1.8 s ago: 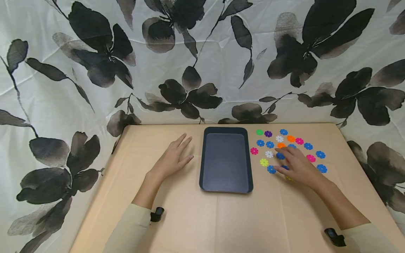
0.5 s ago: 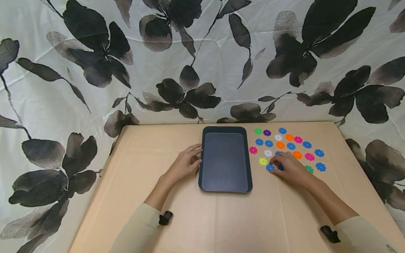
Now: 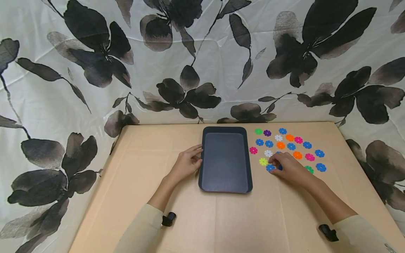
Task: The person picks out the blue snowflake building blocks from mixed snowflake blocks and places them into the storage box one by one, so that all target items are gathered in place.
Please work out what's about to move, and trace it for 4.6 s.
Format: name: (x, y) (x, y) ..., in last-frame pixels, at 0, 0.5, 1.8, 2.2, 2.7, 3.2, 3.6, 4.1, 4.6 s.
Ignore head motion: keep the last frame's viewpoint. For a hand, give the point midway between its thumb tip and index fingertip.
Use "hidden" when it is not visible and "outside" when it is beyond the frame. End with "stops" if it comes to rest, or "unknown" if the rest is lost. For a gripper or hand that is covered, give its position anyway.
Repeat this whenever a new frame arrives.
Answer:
blue snowflake block: (270, 168) (271, 168) (252, 157) (237, 160) (222, 166) (214, 174) (212, 177) (210, 180) (210, 181)
right hand: (270, 169) (270, 170) (252, 157) (236, 159) (221, 165) (213, 173) (210, 176) (209, 178) (209, 180)

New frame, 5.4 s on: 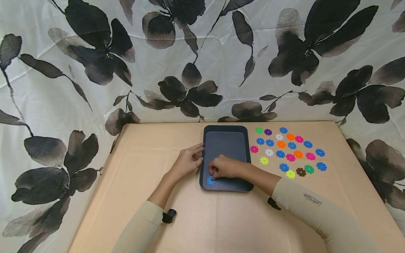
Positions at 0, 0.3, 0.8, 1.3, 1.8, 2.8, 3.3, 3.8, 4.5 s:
right hand: (211, 179) (213, 178) (225, 171) (245, 161) (271, 159) (283, 167) (283, 168) (283, 168) (281, 161)

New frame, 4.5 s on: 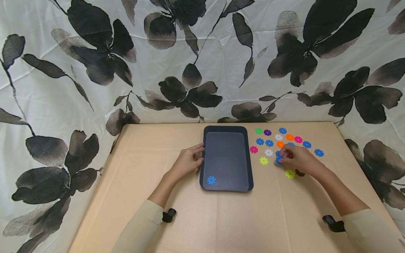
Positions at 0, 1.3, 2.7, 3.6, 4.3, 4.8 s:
blue snowflake block: (280, 161) (235, 149) (213, 167) stops
right hand: (280, 161) (235, 148) (212, 165) (212, 167) (211, 166) (216, 163)

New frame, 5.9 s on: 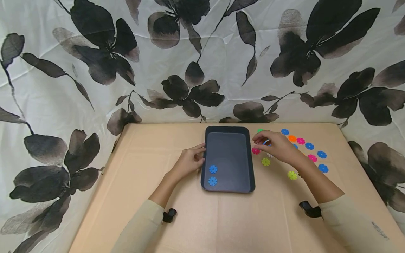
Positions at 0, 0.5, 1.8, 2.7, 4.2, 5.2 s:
blue snowflake block: (282, 153) (282, 153) (282, 152) (282, 152) (241, 142) (217, 152)
right hand: (254, 145) (276, 146) (281, 154) (281, 155) (240, 141) (216, 151)

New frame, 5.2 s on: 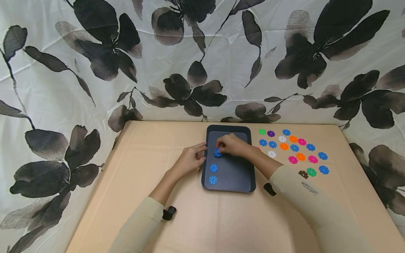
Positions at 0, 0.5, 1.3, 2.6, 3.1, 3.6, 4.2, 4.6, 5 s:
right hand: (216, 152) (213, 155) (213, 156) (215, 155) (224, 151) (246, 141) (272, 139) (274, 141) (273, 143)

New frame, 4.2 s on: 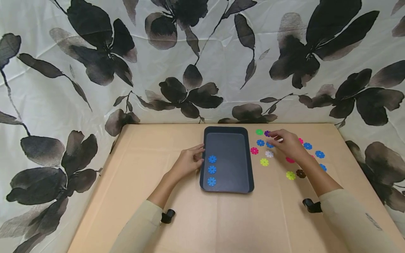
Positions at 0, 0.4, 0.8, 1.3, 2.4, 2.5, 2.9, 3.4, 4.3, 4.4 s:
blue snowflake block: (270, 145) (270, 145) (270, 144) (270, 144) (264, 136) (262, 134) (251, 131) (236, 134) (217, 143) (215, 145)
right hand: (269, 139) (271, 141) (270, 143) (271, 144) (266, 135) (264, 133) (253, 130) (236, 132) (217, 141) (215, 143)

